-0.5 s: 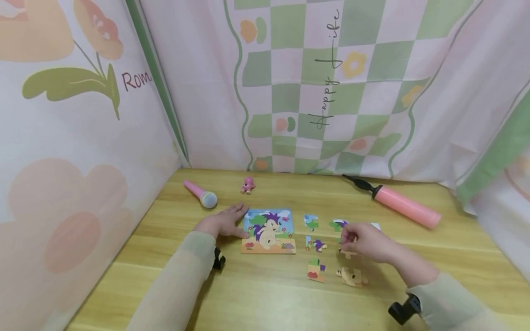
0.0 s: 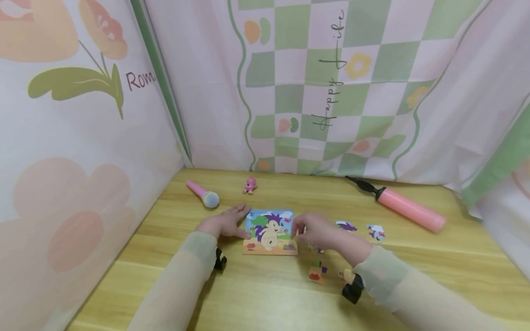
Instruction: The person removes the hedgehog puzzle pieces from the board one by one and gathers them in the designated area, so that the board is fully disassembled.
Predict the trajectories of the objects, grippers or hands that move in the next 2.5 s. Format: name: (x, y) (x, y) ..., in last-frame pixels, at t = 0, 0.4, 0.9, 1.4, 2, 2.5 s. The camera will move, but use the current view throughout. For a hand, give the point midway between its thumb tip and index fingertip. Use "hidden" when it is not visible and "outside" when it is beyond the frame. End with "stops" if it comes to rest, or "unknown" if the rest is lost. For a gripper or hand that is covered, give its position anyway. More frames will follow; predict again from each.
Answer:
orange corner puzzle piece with gray rock: (289, 246) (286, 246) (286, 246) (287, 242) (337, 224) (388, 265)
right hand: (306, 239) (288, 249) (288, 250) (293, 245) (346, 228) (394, 267)

